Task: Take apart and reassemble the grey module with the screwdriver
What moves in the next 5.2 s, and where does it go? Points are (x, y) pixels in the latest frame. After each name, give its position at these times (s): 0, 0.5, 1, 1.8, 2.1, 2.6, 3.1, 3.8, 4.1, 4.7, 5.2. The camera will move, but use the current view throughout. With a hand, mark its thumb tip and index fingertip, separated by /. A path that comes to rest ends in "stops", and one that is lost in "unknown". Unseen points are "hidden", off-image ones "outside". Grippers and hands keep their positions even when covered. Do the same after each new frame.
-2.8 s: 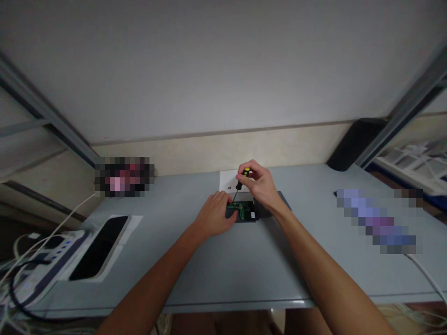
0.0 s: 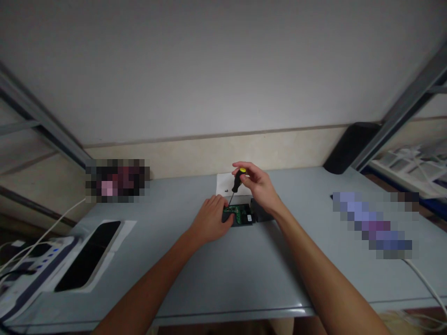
black and yellow screwdriver: (236, 185) (235, 187) (235, 188) (235, 185) (236, 186) (237, 186) (234, 186) (234, 187) (237, 183) (269, 171) (267, 193)
left hand: (230, 215)/(228, 210) (231, 215)/(229, 210) (231, 215)/(228, 210) (231, 215)/(229, 210) (231, 215)/(228, 210) (231, 215)/(228, 210) (231, 215)/(228, 209) (233, 216)/(228, 210) (226, 203)/(228, 209) (236, 188)/(241, 189) (248, 188)/(249, 185)
right hand: (237, 176)/(232, 171) (233, 180)/(231, 174) (232, 181)/(232, 175) (234, 179)/(232, 171) (234, 181)/(234, 173) (234, 179)/(236, 173) (234, 180)/(232, 169) (233, 180)/(232, 169) (238, 177)/(239, 165) (267, 178)/(254, 168) (275, 202)/(255, 198)

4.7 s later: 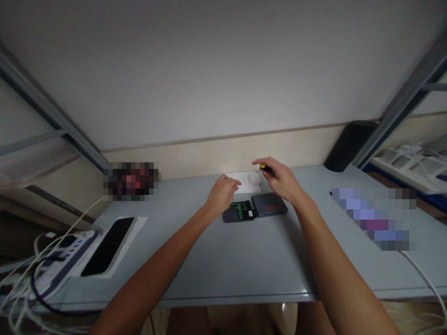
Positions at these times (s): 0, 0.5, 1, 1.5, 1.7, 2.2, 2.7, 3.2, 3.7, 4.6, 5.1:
black and yellow screwdriver: (267, 169) (267, 190) (267, 190) (266, 185) (262, 181) (267, 178) (280, 168) (272, 193) (274, 190) (262, 181) (258, 183)
green circuit board: (242, 209) (242, 209) (245, 209) (241, 205) (245, 207) (245, 203) (257, 248) (252, 230) (250, 228) stops
grey module base plate: (233, 214) (233, 214) (233, 214) (233, 214) (233, 214) (233, 214) (233, 214) (233, 214) (239, 207) stops
left hand: (238, 186)/(242, 187) (249, 186)/(250, 184) (252, 219)/(256, 198) (250, 215)/(250, 191) (252, 217)/(257, 196) (254, 213)/(251, 197) (266, 261)/(262, 245) (253, 233)/(253, 221) (226, 209)/(225, 203) (254, 231)/(254, 222) (248, 217)/(249, 217)
right hand: (266, 176)/(253, 167) (275, 199)/(256, 196) (276, 198)/(258, 195) (269, 192)/(254, 188) (260, 187)/(250, 184) (259, 182)/(255, 182) (272, 171)/(264, 168) (270, 206)/(261, 192) (271, 199)/(264, 191) (253, 167)/(256, 175) (249, 171)/(253, 177)

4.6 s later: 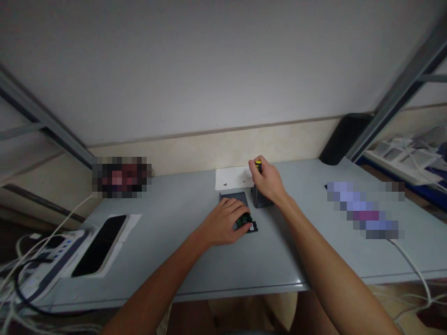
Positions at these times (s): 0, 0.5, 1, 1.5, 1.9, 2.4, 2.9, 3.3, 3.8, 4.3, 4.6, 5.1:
left hand: (250, 225)/(250, 217) (244, 212)/(245, 212) (246, 211)/(242, 214) (233, 192)/(231, 199) (240, 179)/(239, 180) (245, 187)/(243, 186) (247, 225)/(249, 212) (245, 218)/(248, 212) (225, 198)/(226, 208) stops
right hand: (249, 161)/(252, 169) (245, 165)/(248, 172) (250, 155)/(250, 168) (265, 156)/(263, 167) (259, 161)/(258, 171) (262, 161)/(260, 171) (264, 161)/(261, 170) (262, 163)/(259, 173) (261, 163)/(259, 174) (262, 162)/(259, 174) (264, 162)/(260, 173) (262, 166)/(265, 169)

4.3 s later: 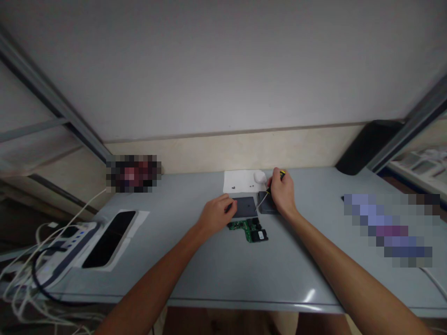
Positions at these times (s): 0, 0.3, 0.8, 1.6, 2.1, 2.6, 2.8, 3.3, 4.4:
left hand: (235, 202)/(233, 213) (235, 203)/(234, 213) (236, 203)/(234, 213) (229, 200)/(224, 211) (229, 199)/(224, 211) (230, 200)/(224, 212) (230, 200)/(224, 212) (237, 206)/(238, 209) (239, 207)/(241, 209)
right hand: (276, 167)/(271, 179) (277, 167)/(273, 178) (275, 171)/(278, 174) (280, 168)/(283, 172) (272, 173)/(276, 173) (268, 178)/(268, 178) (271, 177)/(271, 177) (277, 172)/(278, 174) (280, 172)/(280, 172)

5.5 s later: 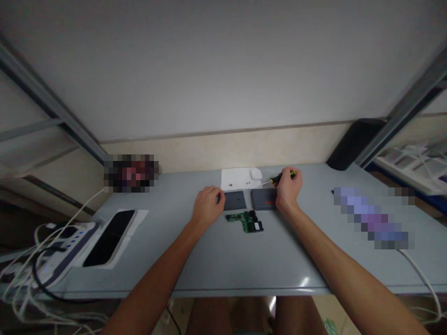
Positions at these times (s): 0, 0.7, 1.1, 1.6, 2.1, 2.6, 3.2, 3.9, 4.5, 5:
left hand: (221, 193)/(222, 198) (246, 223)/(251, 222) (245, 219)/(251, 220) (217, 193)/(222, 194) (219, 196)/(223, 197) (221, 197)/(225, 198) stops

